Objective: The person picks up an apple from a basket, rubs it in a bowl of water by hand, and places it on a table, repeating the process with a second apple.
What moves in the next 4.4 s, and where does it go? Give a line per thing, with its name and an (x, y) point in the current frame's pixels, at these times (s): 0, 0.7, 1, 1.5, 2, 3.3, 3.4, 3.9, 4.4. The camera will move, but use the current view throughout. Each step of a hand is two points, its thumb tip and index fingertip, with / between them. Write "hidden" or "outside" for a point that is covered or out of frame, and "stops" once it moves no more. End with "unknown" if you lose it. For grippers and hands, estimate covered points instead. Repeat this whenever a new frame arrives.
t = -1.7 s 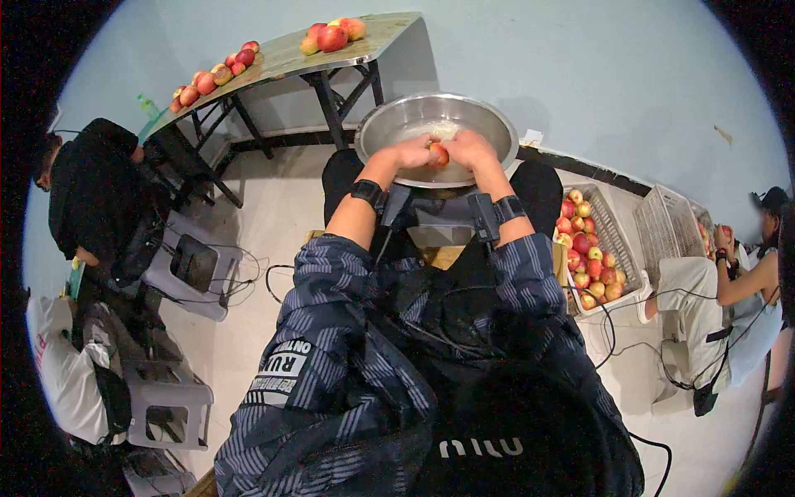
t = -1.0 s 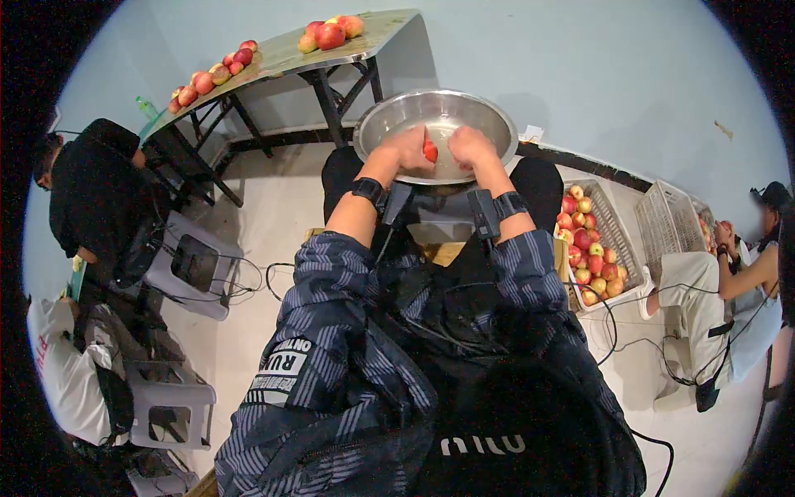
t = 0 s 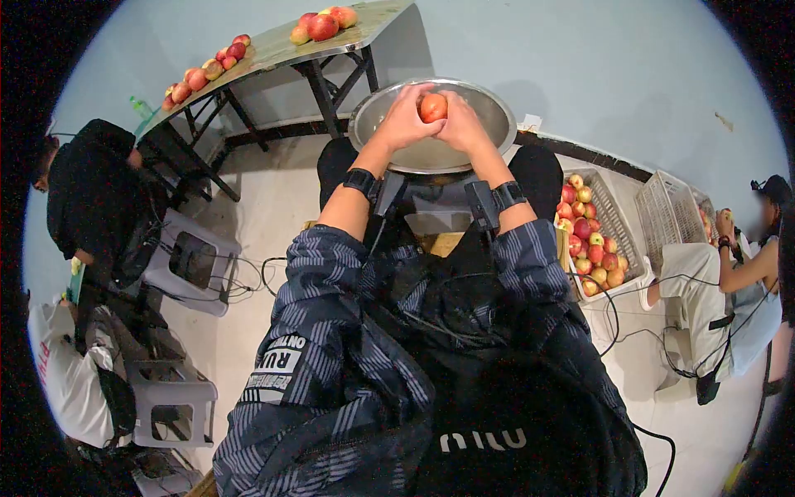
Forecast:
orange-red apple: (432, 108) (426, 111) (421, 138) (425, 141) (426, 140) (429, 146) (429, 142) (425, 144) (424, 147)
left hand: (445, 123)/(431, 85) (440, 131)/(418, 106) (420, 160)/(418, 133) (427, 159)/(426, 131) (433, 149)/(427, 141) (439, 143)/(427, 153) (435, 144)/(424, 143) (430, 159)/(426, 144) (428, 165)/(422, 153)
right hand: (429, 123)/(440, 94) (438, 127)/(431, 95) (443, 143)/(443, 133) (435, 136)/(444, 131) stops

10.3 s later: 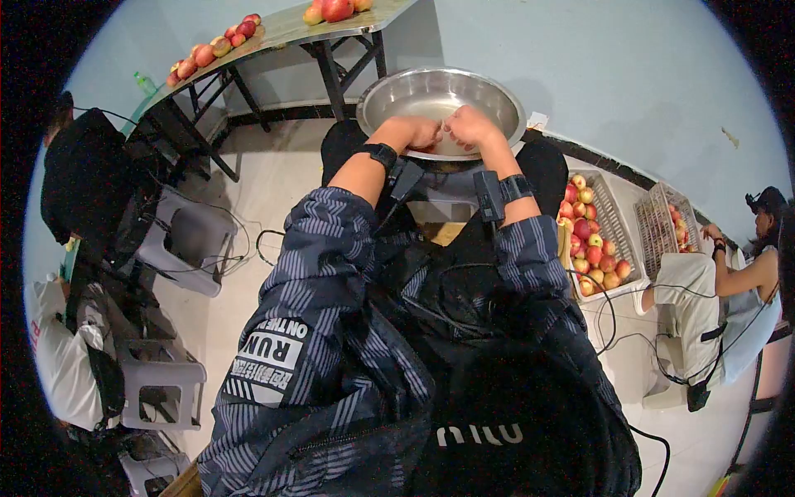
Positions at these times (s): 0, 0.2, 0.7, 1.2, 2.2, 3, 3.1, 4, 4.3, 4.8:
orange-red apple: (434, 137) (433, 140) (434, 140) (436, 140) (434, 137) (435, 137) (435, 138) (419, 90) (416, 38) (359, 8)
left hand: (435, 145)/(434, 138) (434, 145)/(431, 140) (437, 140)/(431, 142) (437, 148)/(436, 142) (434, 145)/(430, 145) (435, 149)/(432, 148) (434, 150)/(434, 149) (421, 112)/(427, 85) (424, 50)/(406, 24) outside

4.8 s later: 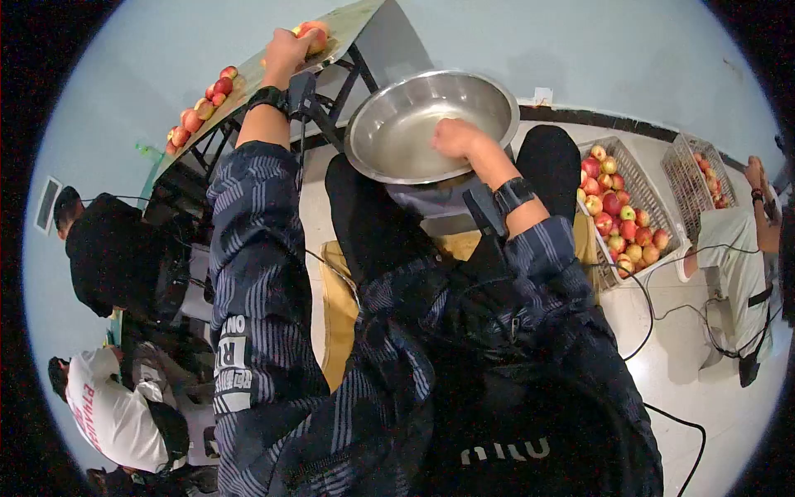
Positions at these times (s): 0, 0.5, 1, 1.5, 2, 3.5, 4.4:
left hand: (317, 30)/(289, 36) (315, 40)/(291, 45) (435, 129)/(433, 122) (426, 124)/(443, 101) (427, 123)/(429, 116) (425, 140)/(424, 142) (428, 146)/(423, 150)
right hand: (432, 141)/(442, 142) (429, 141)/(438, 141) (447, 118)/(452, 111) (447, 117)/(455, 107) (452, 91)/(483, 74) (631, 231)/(645, 226) (635, 235)/(649, 232)

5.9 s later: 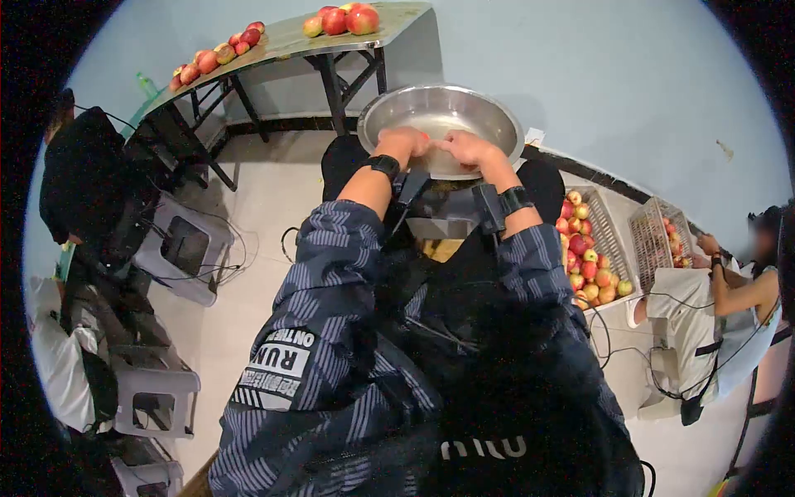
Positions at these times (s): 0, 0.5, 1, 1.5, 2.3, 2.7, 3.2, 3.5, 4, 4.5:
left hand: (429, 145)/(413, 144) (441, 139)/(420, 140) (457, 144)/(444, 160) (455, 153)/(432, 160) (446, 153)/(430, 161) (454, 160)/(433, 163) (440, 142)/(437, 152) (442, 162)/(435, 144) (438, 157)/(432, 143) (440, 155)/(432, 147)
right hand: (435, 144)/(445, 150) (464, 154)/(467, 155) (461, 156)/(460, 156) (456, 161)/(456, 154) (455, 153)/(459, 138) (454, 158)/(462, 146) (456, 152)/(456, 142) (464, 139)/(463, 132) (482, 137)/(483, 114) (605, 162)/(610, 166)

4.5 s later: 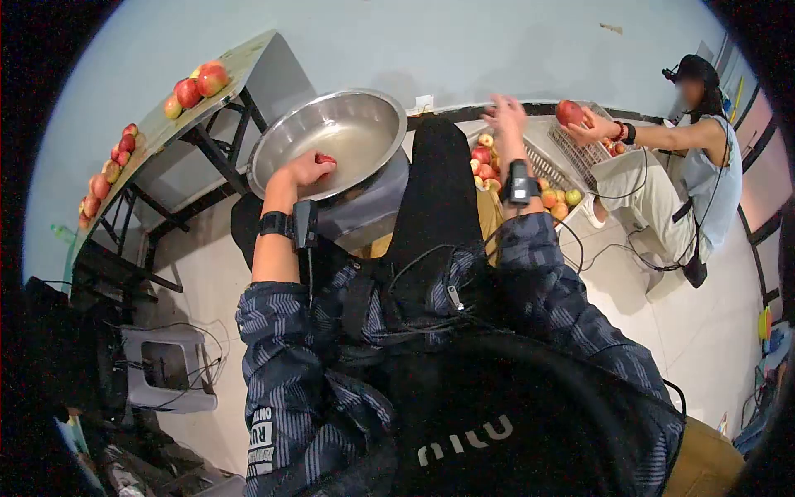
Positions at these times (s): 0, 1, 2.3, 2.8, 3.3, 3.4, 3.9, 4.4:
dark red apple: (570, 113) (518, 101) (198, 110) (132, 143) (125, 150) (126, 149) (118, 156) (106, 168)
left hand: (334, 167)/(325, 163) (334, 169)/(319, 150) (221, 118)/(199, 107) (140, 147)/(125, 143) (132, 147)/(119, 146) (131, 149)/(121, 149) (171, 76)/(171, 67) (331, 161)/(328, 164)
right hand: (493, 94)/(502, 95) (520, 112)/(522, 104) (315, 127)/(322, 141) (322, 159)/(333, 155) (326, 169)/(332, 163) (333, 172)/(335, 164) (327, 173)/(327, 177) (343, 166)/(341, 160)

